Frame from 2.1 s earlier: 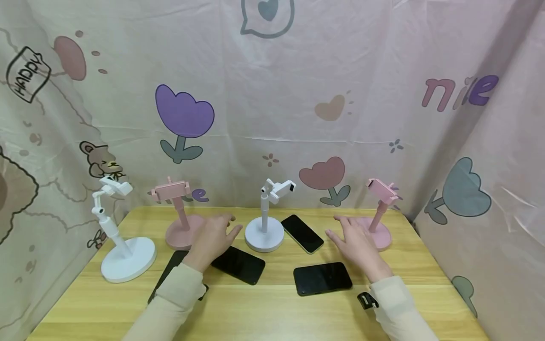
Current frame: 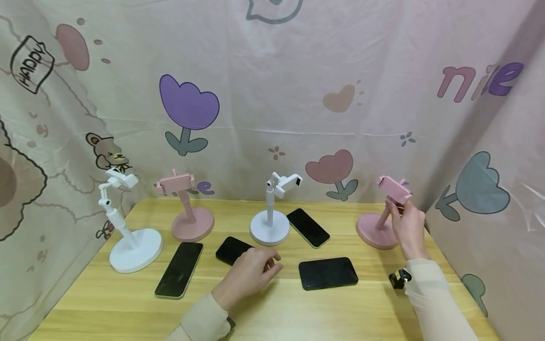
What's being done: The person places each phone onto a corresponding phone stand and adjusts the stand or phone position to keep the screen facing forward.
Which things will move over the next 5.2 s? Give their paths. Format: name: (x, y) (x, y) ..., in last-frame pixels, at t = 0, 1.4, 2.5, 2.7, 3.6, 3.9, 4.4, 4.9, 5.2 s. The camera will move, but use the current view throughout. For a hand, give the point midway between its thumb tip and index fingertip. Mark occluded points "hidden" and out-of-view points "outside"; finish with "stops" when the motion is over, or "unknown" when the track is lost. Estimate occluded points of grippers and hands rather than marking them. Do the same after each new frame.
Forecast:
pink phone stand: (384, 214) (378, 221) (356, 227) (352, 230) (323, 246) (314, 251) (303, 260) (291, 267) (285, 273)
left hand: (276, 268) (278, 260) (276, 259) (276, 259) (275, 261) (276, 264) (279, 270) (273, 278) (273, 284)
right hand: (389, 202) (381, 207) (359, 211) (354, 214) (323, 229) (314, 234) (301, 240) (288, 245) (281, 252)

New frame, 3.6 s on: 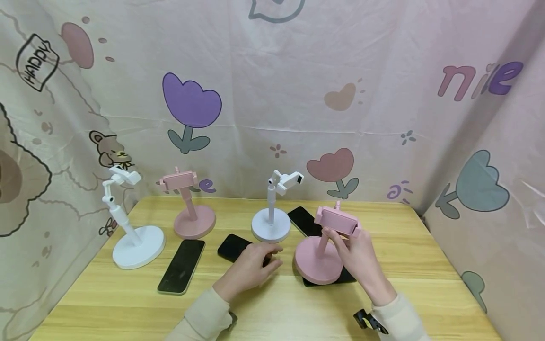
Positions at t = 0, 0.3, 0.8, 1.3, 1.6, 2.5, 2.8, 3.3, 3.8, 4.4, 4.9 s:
pink phone stand: (324, 242) (315, 247) (305, 255) (293, 261) (287, 267) (277, 283) (277, 286) (276, 285) (275, 278) (275, 273) (275, 272)
left hand: (277, 258) (278, 261) (280, 267) (274, 275) (274, 280) (269, 297) (270, 292) (265, 291) (265, 283) (268, 280) (271, 278)
right hand: (324, 226) (315, 231) (302, 236) (289, 242) (282, 249) (268, 268) (265, 269) (265, 267) (267, 260) (267, 256) (287, 254)

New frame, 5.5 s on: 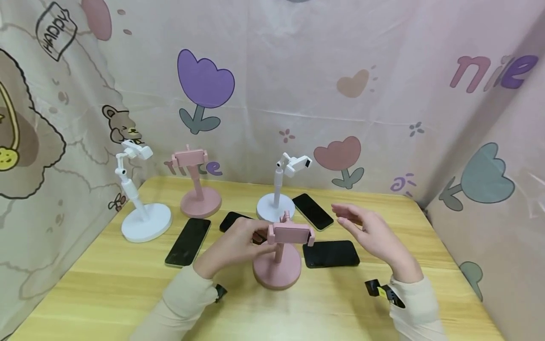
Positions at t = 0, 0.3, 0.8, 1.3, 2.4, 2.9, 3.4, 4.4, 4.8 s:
black smartphone: (331, 254) (331, 254) (331, 254) (334, 259) (342, 255) (344, 256) (347, 259) (355, 270) (359, 272)
left hand: (273, 245) (273, 238) (270, 268) (315, 274) (310, 265) (313, 269) (321, 276) (330, 297) (336, 308)
right hand: (330, 214) (334, 221) (334, 249) (344, 270) (349, 272) (350, 271) (355, 268) (354, 262) (349, 260)

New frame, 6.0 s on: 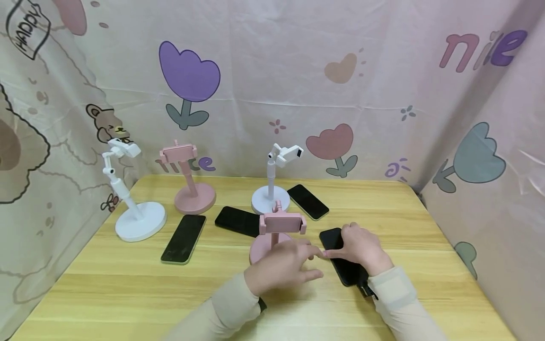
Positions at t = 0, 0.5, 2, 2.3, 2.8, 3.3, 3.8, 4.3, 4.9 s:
black smartphone: (343, 259) (341, 259) (339, 251) (340, 249) (341, 245) (340, 239) (341, 228) (346, 218) (355, 211)
left hand: (319, 270) (319, 276) (291, 257) (280, 247) (266, 222) (268, 230) (274, 223) stops
right hand: (331, 251) (328, 251) (326, 242) (326, 239) (328, 233) (330, 224) (334, 213) (342, 202) (353, 195)

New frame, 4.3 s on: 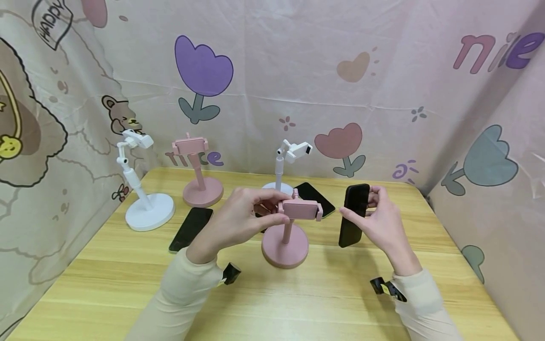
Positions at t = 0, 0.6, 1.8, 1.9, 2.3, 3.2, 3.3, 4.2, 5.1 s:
black smartphone: (353, 215) (363, 209) (367, 207) (367, 207) (367, 209) (367, 206) (369, 204) (374, 193) (359, 183)
right hand: (350, 200) (361, 192) (366, 192) (366, 193) (365, 194) (362, 195) (364, 193) (372, 180) (355, 169)

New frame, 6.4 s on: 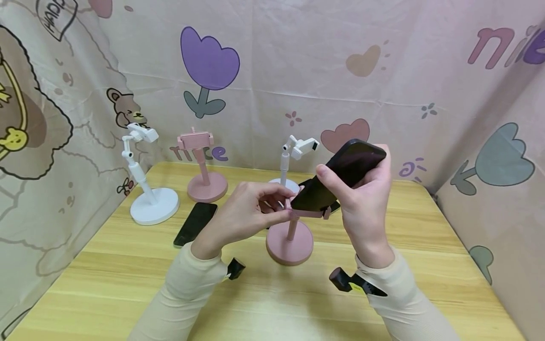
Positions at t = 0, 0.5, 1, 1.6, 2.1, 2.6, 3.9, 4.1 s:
black smartphone: (337, 176) (331, 178) (330, 178) (327, 180) (324, 181) (320, 182) (317, 186) (317, 187)
right hand: (332, 160) (326, 161) (323, 159) (318, 161) (312, 163) (307, 165) (304, 171) (303, 172)

